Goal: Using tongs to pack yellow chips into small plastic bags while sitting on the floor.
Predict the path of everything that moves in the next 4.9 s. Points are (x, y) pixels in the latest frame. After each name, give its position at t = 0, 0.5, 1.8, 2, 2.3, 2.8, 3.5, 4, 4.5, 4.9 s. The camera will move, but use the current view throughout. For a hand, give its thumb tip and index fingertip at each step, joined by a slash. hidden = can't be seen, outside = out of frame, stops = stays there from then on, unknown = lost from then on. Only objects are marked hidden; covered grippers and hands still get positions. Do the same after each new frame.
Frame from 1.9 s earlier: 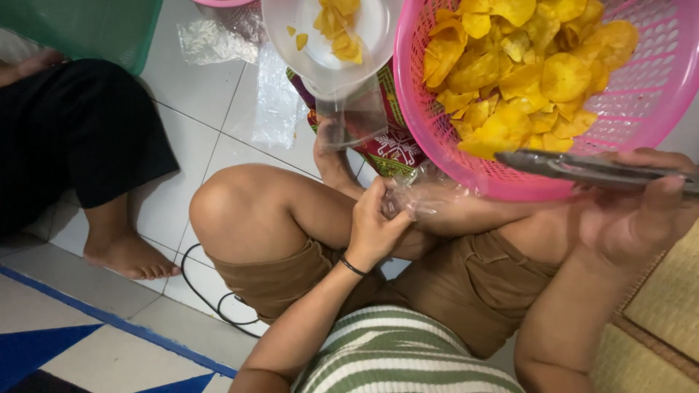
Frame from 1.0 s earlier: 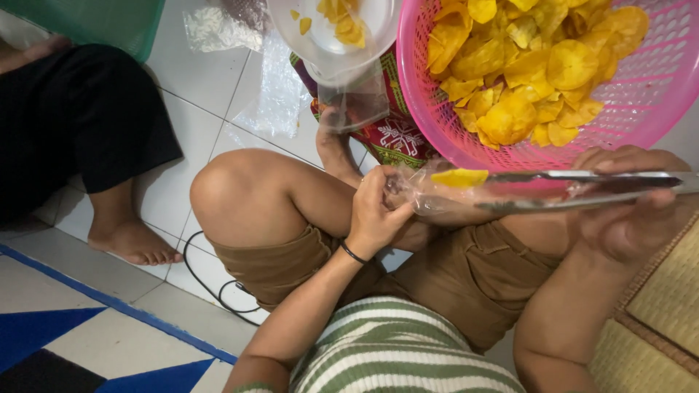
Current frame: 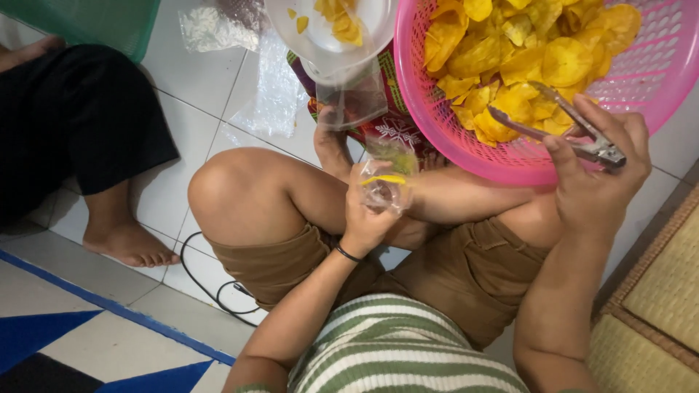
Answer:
metal tongs: (568, 129) (527, 130) (599, 117) (610, 125) (586, 144) (557, 153) (565, 152) (590, 147) (569, 117) (627, 117)
small clear plastic bag: (388, 178) (412, 180) (413, 173) (412, 172) (411, 176) (407, 175) (408, 171) (405, 165) (399, 163) (400, 162)
yellow chip: (384, 179) (411, 174) (415, 160) (418, 157) (423, 161) hidden hidden hidden hidden hidden
yellow chip: hidden hidden hidden hidden (473, 136) (431, 156) (431, 147) (400, 169) (393, 170) (394, 172)
left hand: (407, 202)/(389, 165) (408, 200)/(391, 163) (405, 195)/(390, 161) (404, 194)/(388, 160) (410, 191)/(392, 159) (412, 191)/(392, 158) (411, 191)/(388, 155) (403, 190)/(384, 153) (398, 189)/(382, 156) (396, 191)/(381, 156)
right hand: (540, 137)/(579, 101) (498, 147)/(537, 94) (646, 134)/(634, 115) (680, 147)/(644, 120) (645, 155)/(617, 132) (595, 170)/(586, 134) (598, 170)/(592, 142) (661, 167)/(645, 142) (558, 123)/(588, 97) (620, 125)/(656, 107)

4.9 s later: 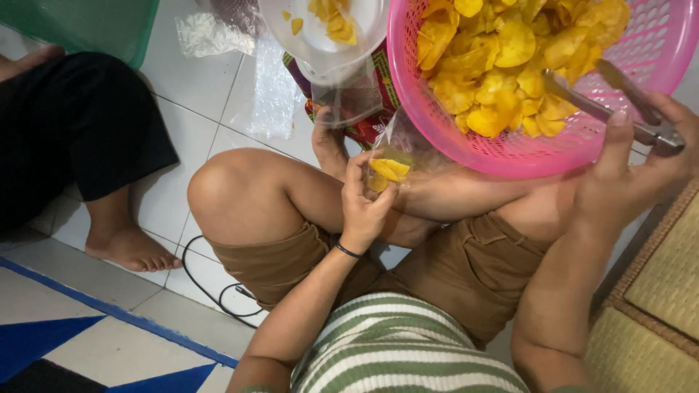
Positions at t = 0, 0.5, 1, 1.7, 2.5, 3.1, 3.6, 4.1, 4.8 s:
metal tongs: (617, 106) (576, 111) (569, 110) (610, 126) (605, 126) (608, 148) (584, 149) (588, 128) (579, 133)
small clear plastic bag: (395, 159) (396, 160) (396, 158) (397, 159) (398, 161) (408, 168) (408, 168) (404, 164) (404, 163)
yellow chip: (390, 169) (390, 169) (389, 168) (390, 169) (391, 171) (405, 172) (407, 173) (401, 170) (400, 170)
small yellow chip: hidden hidden hidden hidden hidden (498, 150) (430, 160) hidden hidden
left hand: (393, 188)/(377, 154) (394, 187)/(378, 154) (393, 186)/(376, 153) (394, 187)/(377, 154) (394, 189)/(378, 157) (401, 193)/(391, 157) (404, 194)/(392, 157) (399, 192)/(386, 154) (398, 192)/(386, 154)
right hand: (611, 114)/(645, 95) (583, 111)/(626, 97) (567, 110)/(584, 101) (615, 119)/(628, 119) (633, 124)/(646, 122) (684, 158)/(678, 134) (646, 169)/(647, 137) (592, 126)/(622, 111) (591, 133)/(615, 125)

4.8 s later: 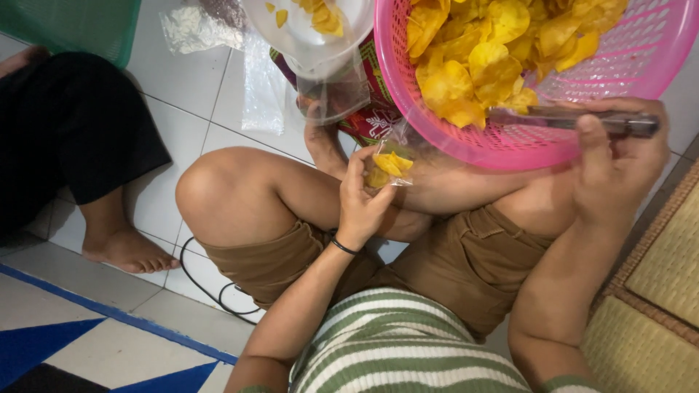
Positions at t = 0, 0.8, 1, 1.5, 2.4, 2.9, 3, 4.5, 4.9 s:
metal tongs: (573, 118) (578, 132) (571, 131) (617, 97) outside outside outside outside outside
small clear plastic bag: (396, 156) (403, 162) (402, 162) (403, 159) outside (139, 145) (136, 136) (101, 141) (269, 19)
round yellow chip: (518, 100) (498, 122) (443, 139) (408, 155) outside (155, 130) (152, 127) (136, 129) (297, 38)
left hand: (391, 185)/(378, 147) (397, 188)/(388, 150) (396, 188)/(386, 150) (394, 189)/(385, 151) outside (202, 182)/(164, 164) (196, 178)/(161, 161) (175, 140)/(156, 130) (335, 62)/(315, 49)
right hand: (586, 117)/(610, 109) (623, 139)/(629, 122) (623, 142)/(632, 121) (691, 124)/(684, 102) outside outside outside outside outside

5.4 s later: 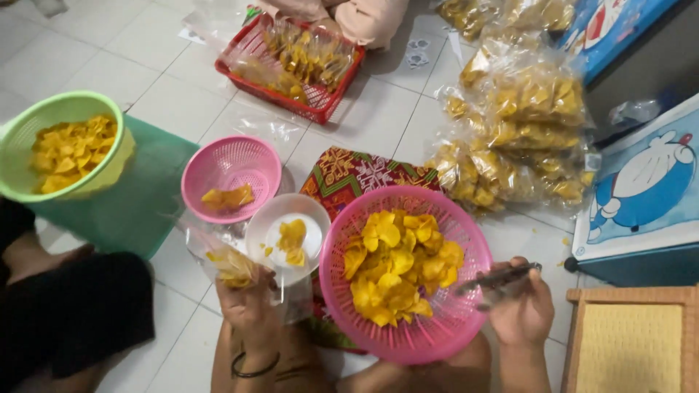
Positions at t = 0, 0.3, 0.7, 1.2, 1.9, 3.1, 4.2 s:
metal tongs: (500, 282) (520, 337) (549, 363) outside outside outside outside
small clear plastic bag: (226, 259) (229, 272) (271, 279) (382, 320) (397, 333) (428, 361) outside
round yellow chip: (233, 265) (237, 278) (275, 285) (375, 326) (386, 338) (403, 342) hidden
left hand: (260, 277)/(244, 267) (257, 290)/(249, 276) (297, 303)/(287, 282) (372, 355)/(369, 324) (376, 358)/(372, 325) (362, 336)/(373, 320) (402, 386)/(396, 344)
right hand: (533, 275)/(517, 264) (551, 307)/(544, 298) (590, 347)/(587, 330) (547, 369)/(531, 364) (478, 391)/(464, 340) (509, 387)/(512, 388) outside

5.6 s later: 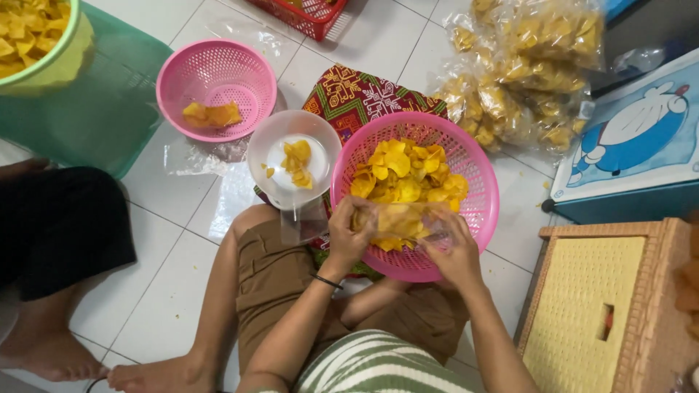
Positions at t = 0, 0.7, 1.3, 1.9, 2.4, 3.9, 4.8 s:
metal tongs: (431, 231) (454, 224) (417, 226) (463, 219) (411, 237) (417, 227) (414, 233)
small clear plastic bag: (399, 219) (402, 214) (397, 210) (400, 212) (400, 211) (401, 196) (401, 200)
right hand: (415, 243)/(434, 212) (433, 224)/(450, 204) (398, 235)/(413, 208) (438, 222)/(466, 201) (389, 245)/(406, 216) (396, 235)/(407, 219) (398, 242)/(403, 228)

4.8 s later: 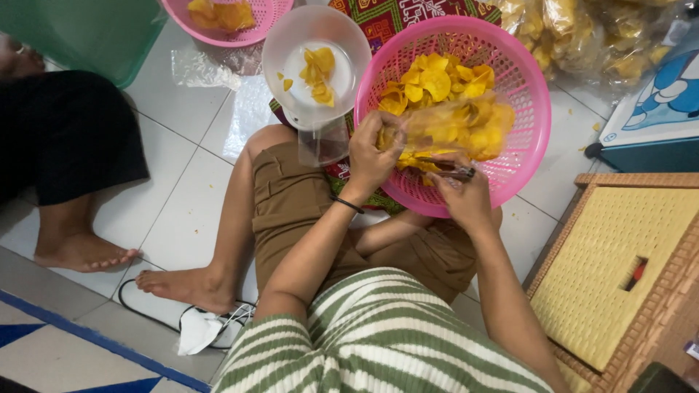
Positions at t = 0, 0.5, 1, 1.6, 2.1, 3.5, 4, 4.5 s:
metal tongs: (446, 167) (481, 167) (464, 179) (511, 160) (459, 172) (587, 180) (599, 176) (462, 174)
yellow chip: hidden hidden hidden hidden hidden (499, 121) (396, 135) (390, 136)
right hand: (427, 177)/(433, 162) (455, 166)/(471, 156) (438, 182)/(455, 157) (482, 161)/(515, 145) (441, 183)/(449, 169) (548, 178)/(602, 164) (564, 179)/(632, 160) (439, 182)/(458, 170)

